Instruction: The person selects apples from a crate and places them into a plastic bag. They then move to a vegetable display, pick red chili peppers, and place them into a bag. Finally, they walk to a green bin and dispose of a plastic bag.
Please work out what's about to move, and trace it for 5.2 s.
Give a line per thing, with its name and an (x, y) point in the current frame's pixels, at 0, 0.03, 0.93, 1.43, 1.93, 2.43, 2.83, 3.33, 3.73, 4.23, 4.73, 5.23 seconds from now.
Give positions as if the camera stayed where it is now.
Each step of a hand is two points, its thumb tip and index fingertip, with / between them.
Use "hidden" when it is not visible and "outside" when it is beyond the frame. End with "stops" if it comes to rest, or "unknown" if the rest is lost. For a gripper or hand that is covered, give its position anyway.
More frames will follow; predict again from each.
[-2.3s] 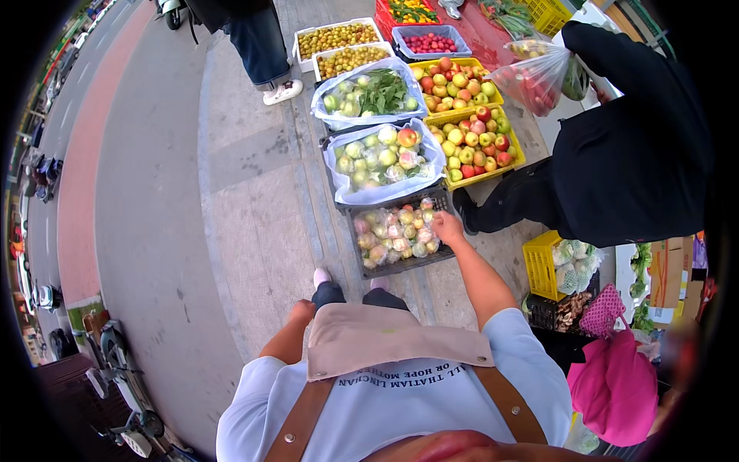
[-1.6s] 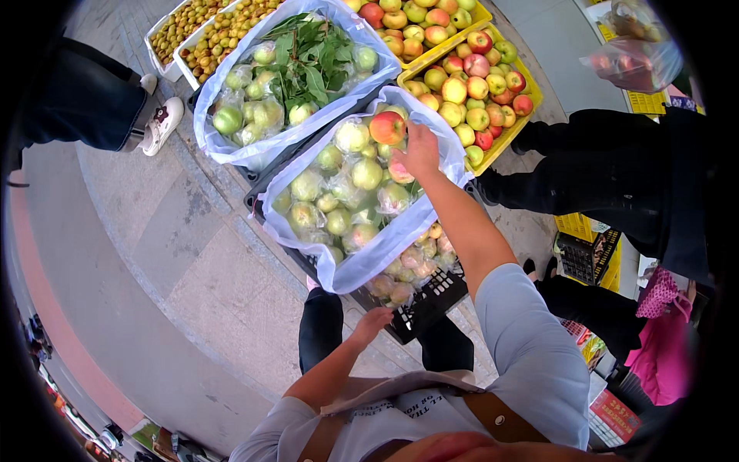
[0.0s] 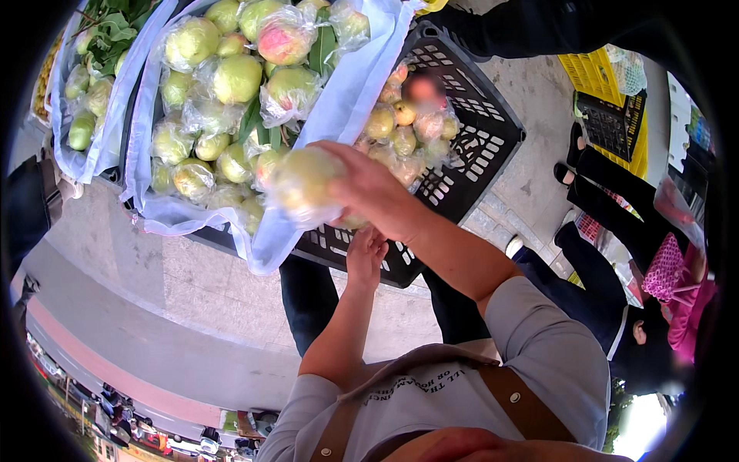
yellow-green fruit in plastic wrap: (306, 182) (285, 192) (227, 203) stops
pink-yellow fruit in plastic wrap: hidden hidden (402, 146) (208, 171) stops
small orange fruit: hidden hidden hidden (417, 103) (397, 176) (193, 99) stops
yellow-brown fruit in plastic wrap: hidden hidden hidden hidden hidden hidden hidden (377, 131) (399, 116) (228, 132) stops
peach-colored fruit in plastic wrap: hidden hidden hidden hidden hidden hidden hidden hidden hidden hidden (384, 164) (181, 137)
left hand: (368, 230)/(376, 225) (368, 232)/(376, 227) (386, 238)/(392, 235) (381, 244)/(388, 240) (377, 236)/(384, 232) (380, 240)/(386, 236) stops
right hand: (334, 184)/(314, 158) (344, 182)/(325, 160) (448, 149)/(390, 134) (405, 107)/(416, 91) (411, 161)/(386, 151) (378, 140)/(393, 113) (411, 118)/(416, 109) (375, 144)/(380, 111) (408, 113)/(395, 111) (374, 175)/(374, 152) (396, 166)/(380, 147) (349, 167)/(356, 146)

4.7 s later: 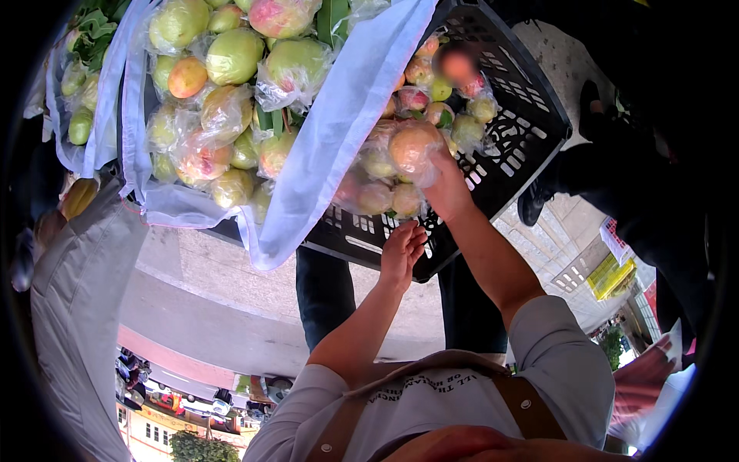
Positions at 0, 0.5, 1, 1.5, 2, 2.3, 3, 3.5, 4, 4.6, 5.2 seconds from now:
peach-colored fruit in plastic wrap: (416, 148) (172, 123) stops
yellow-pink fruit in plastic wrap: hidden hidden (404, 103) (379, 155) (238, 177) stops
pale green fruit in loose plastic wrap: hidden hidden hidden hidden (381, 134) (403, 131) (201, 161) stops
orange-pink fruit in plastic wrap: hidden hidden hidden hidden hidden hidden hidden hidden (261, 151) (212, 11) (212, 11)
large yellowish fruit in plastic wrap: hidden hidden hidden hidden hidden hidden hidden hidden hidden (418, 149) (215, 73)
left hand: (407, 227)/(415, 223) (407, 228)/(414, 225) (407, 227)/(414, 222) (409, 233)/(414, 224) (408, 229)/(415, 226) (404, 228)/(411, 225) (394, 225)/(402, 221) (390, 229)/(398, 225) (381, 214)/(385, 206) (432, 160)/(408, 142) (213, 84)/(178, 79)
right hand: (430, 151)/(413, 125) (377, 141)/(387, 118) (394, 109)/(400, 93) (370, 167)/(401, 129) (385, 139)/(393, 119) (393, 135)/(404, 117) (371, 106)/(376, 87) (370, 110)/(377, 90) (353, 181)/(356, 149) (422, 161)/(426, 132) (424, 128)/(440, 110)

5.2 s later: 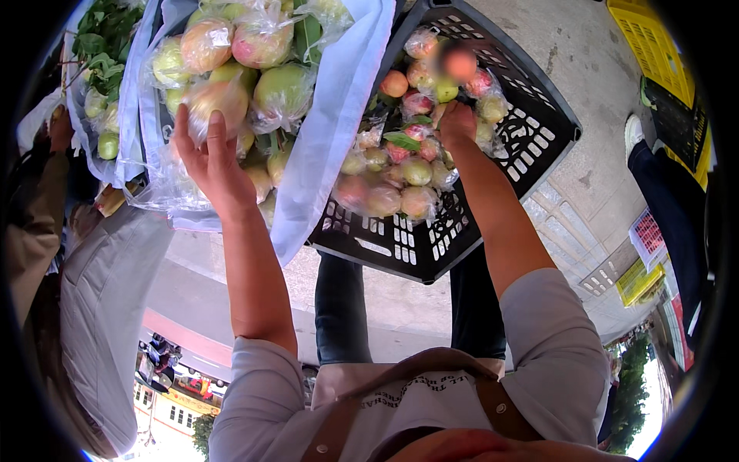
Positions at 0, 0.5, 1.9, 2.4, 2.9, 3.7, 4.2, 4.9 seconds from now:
blushed yellow fruit in plastic wrap: (445, 115) (387, 160) (260, 154) stops
red-yellow fruit in plastic wrap: hidden hidden (302, 165) (191, 128) (156, 115) stops
green fruit in plastic wrap: hidden hidden (360, 113) (217, 46) hidden hidden hidden hidden
red fruit in plastic wrap: (351, 192) hidden hidden hidden hidden (339, 243) (255, 225) (266, 207)
pale yellow fruit in plastic wrap: (418, 202) (418, 202) (418, 202) (418, 202) (426, 195) (397, 203) (216, 131) (216, 131)
left hand: (211, 121)/(186, 114) (366, 208)/(361, 192) (245, 170)/(291, 130) (137, 149)/(169, 109) (375, 216)/(367, 194) (317, 227)/(337, 216) (255, 249)/(256, 236) (406, 197)/(398, 164)
right hand: (439, 128)/(454, 110) (371, 182)/(412, 128) (387, 111)/(357, 84) (268, 65)/(281, 39) (433, 209)/(443, 188) (406, 209)/(387, 190) (241, 204)/(247, 158) (428, 187)/(440, 159)

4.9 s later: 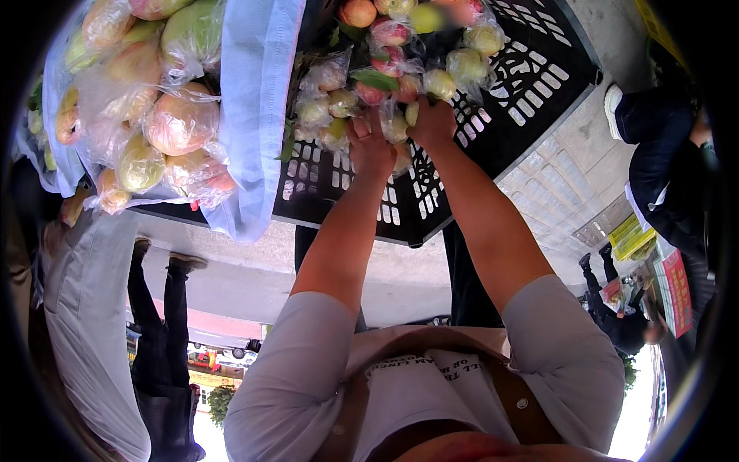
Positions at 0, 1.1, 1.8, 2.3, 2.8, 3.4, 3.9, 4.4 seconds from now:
small yellow wrapped fruit: hidden (365, 134) (138, 189) (157, 206) hidden hidden hidden hidden
yellow wrapped fruit: (413, 114) (425, 173) (94, 88) hidden hidden hidden hidden hidden
yellow-green fruit in loose plastic wrap: hidden hidden hidden (479, 41) (463, 36) (364, 299) outside hidden
left hand: (386, 144)/(373, 106) (374, 148)/(356, 121) (145, 214)/(125, 209) (405, 80)/(392, 50) (395, 54)/(392, 24) (420, 394)/(476, 313) unknown
right hand: (411, 131)/(424, 98) (404, 149)/(403, 149) (131, 139)/(125, 103) (459, 80)/(471, 42) (445, 54)/(455, 34) outside/(394, 379) unknown

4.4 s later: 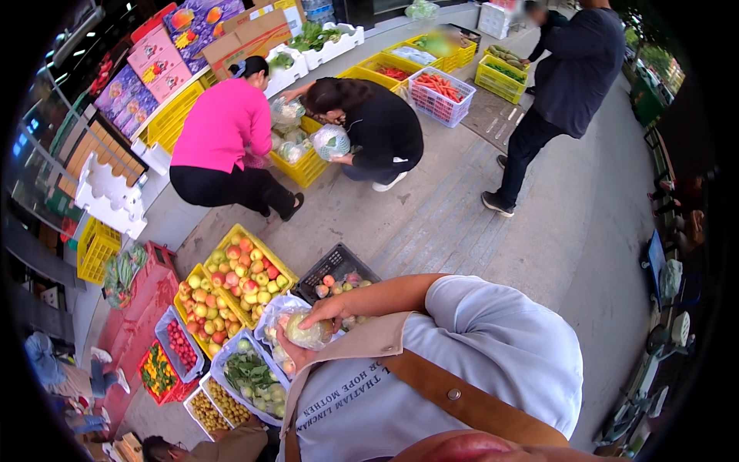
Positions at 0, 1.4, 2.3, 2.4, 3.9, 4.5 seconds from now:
yellow-green fruit in loose plastic wrap: (307, 330) (352, 319) (304, 328) (304, 328) (304, 328) hidden
handful of yellow and orange fruit: hidden hidden hidden hidden (333, 310) (313, 377)
handful of red and yellow fruit: hidden hidden hidden hidden (343, 282) (274, 329)
left hand: (277, 326)/(296, 311) (319, 356)/(323, 351) (318, 361)/(311, 369) (319, 353)/(310, 359) (327, 317)/(333, 306) (310, 379)/(313, 374)
right hand: (300, 327)/(308, 330) (334, 312)/(343, 318) (357, 300)/(352, 292) (365, 296)/(361, 287) (332, 283)/(331, 287) (267, 333)/(267, 331)

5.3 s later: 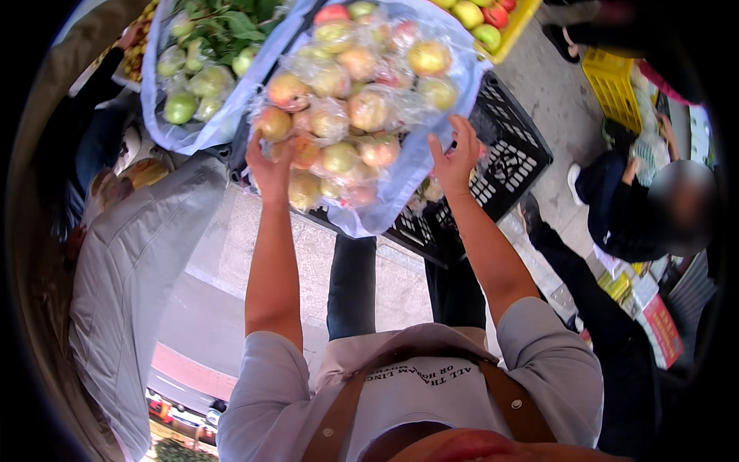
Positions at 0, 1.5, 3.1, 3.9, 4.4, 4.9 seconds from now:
small green fruit: hidden (431, 209) (360, 215) stops
small red wrapped fruit: hidden (384, 241) (316, 211) hidden hidden hidden
pink-red wrapped fruit: hidden hidden (436, 187) (301, 185) stops
blemished yellow fruit in plastic wrap: hidden hidden (460, 191) (372, 157) (374, 146) (368, 143)
pale peach fruit in plastic wrap: hidden hidden hidden (440, 198) (432, 187) (428, 182)
left hand: (293, 145)/(259, 133) (404, 251)/(382, 227) (445, 198)/(424, 175) (332, 208)/(309, 204) (386, 158)/(363, 128) (384, 146)/(356, 120)
right hand: (431, 138)/(452, 118) (430, 227)/(443, 195) (453, 183)/(452, 180) (385, 178)/(394, 157) (419, 187)/(425, 172) (420, 191)/(433, 175)

